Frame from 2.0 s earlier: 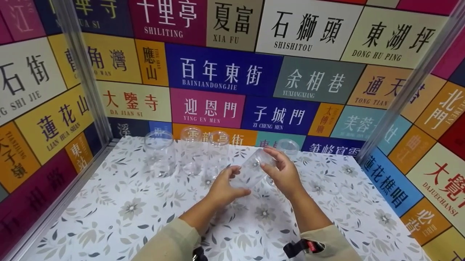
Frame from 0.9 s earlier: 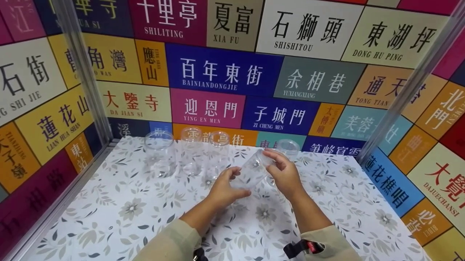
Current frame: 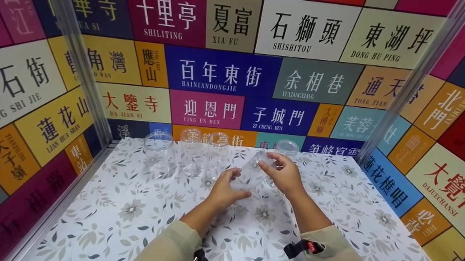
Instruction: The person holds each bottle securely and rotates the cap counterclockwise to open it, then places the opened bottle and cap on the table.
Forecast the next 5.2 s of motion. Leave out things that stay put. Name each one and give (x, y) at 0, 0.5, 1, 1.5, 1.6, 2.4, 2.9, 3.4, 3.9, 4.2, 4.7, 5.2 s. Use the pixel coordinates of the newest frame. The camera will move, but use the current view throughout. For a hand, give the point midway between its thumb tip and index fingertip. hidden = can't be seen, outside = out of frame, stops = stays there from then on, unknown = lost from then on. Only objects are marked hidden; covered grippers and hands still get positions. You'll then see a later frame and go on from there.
clear plastic bottle: (251, 173) (251, 173) (251, 173) (250, 173) (250, 173) (251, 173) (251, 173) (251, 173) (251, 173) (251, 173) (249, 168) (246, 163)
clear round screw cap: (267, 158) (267, 158) (267, 158) (266, 158) (266, 159) (267, 159) (267, 159) (267, 158) (267, 159) (268, 158) (278, 160) (287, 166)
left hand: (250, 177) (250, 176) (250, 177) (251, 177) (251, 177) (250, 178) (250, 177) (250, 178) (251, 178) (251, 178) (249, 172) (248, 167)
right hand: (267, 155) (269, 156) (267, 153) (267, 155) (268, 155) (268, 154) (268, 155) (269, 152) (268, 155) (271, 153) (280, 154) (291, 160)

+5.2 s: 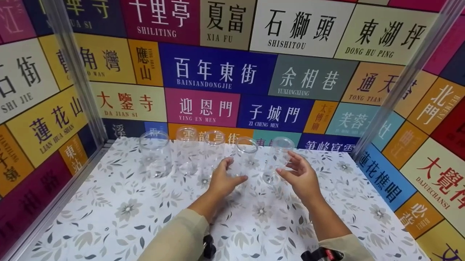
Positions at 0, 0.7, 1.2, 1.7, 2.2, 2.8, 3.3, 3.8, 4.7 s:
clear round screw cap: (283, 162) (307, 175) (329, 184) (337, 197) stops
right hand: (287, 157) (320, 170) (337, 180) (344, 191) (344, 194) (342, 184) (329, 169) (310, 157) (288, 142)

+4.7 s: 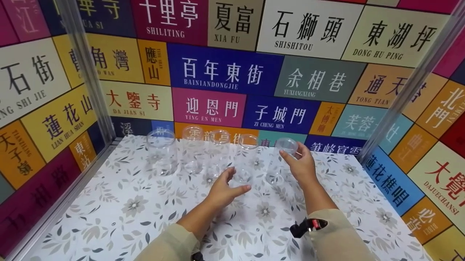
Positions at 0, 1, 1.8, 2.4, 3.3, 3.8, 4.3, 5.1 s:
clear plastic bottle: (280, 162) (271, 172) (254, 175) (250, 173) stops
clear round screw cap: (287, 144) (281, 151) (266, 154) stops
right hand: (293, 143) (286, 149) (272, 152) (269, 153) stops

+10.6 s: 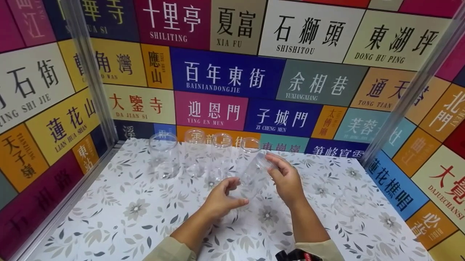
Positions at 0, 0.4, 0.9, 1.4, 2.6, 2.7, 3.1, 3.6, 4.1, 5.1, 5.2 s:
clear plastic bottle: (251, 178) (251, 178) (251, 179) (252, 179) (251, 180) (251, 180) (251, 180) (251, 180) (252, 180) (263, 174) (266, 173)
clear round screw cap: (267, 160) (267, 160) (267, 162) (267, 161) (266, 162) (267, 162) (266, 161) (266, 162) (267, 163) (292, 163) (296, 164)
left hand: (248, 186) (249, 186) (249, 187) (248, 187) (249, 187) (249, 187) (249, 187) (249, 187) (248, 188) (263, 179) (265, 177)
right hand: (272, 159) (272, 155) (269, 159) (272, 159) (270, 158) (270, 158) (270, 158) (268, 158) (270, 157) (298, 157) (302, 158)

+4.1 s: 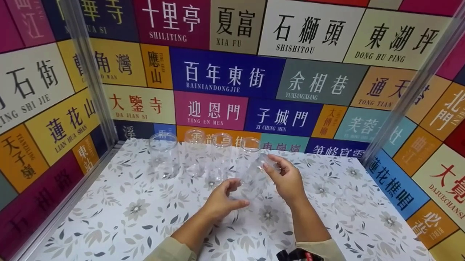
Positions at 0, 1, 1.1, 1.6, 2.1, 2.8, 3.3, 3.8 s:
clear plastic bottle: (252, 180) (264, 173) (266, 173) (272, 170) stops
clear round screw cap: (267, 162) (292, 162) (296, 164) (311, 178) (318, 188) (319, 198) stops
left hand: (249, 188) (264, 179) (266, 177) (277, 176) (277, 174) (272, 171) stops
right hand: (270, 156) (298, 157) (302, 158) (321, 170) (326, 185) (328, 195) (329, 197) (326, 188)

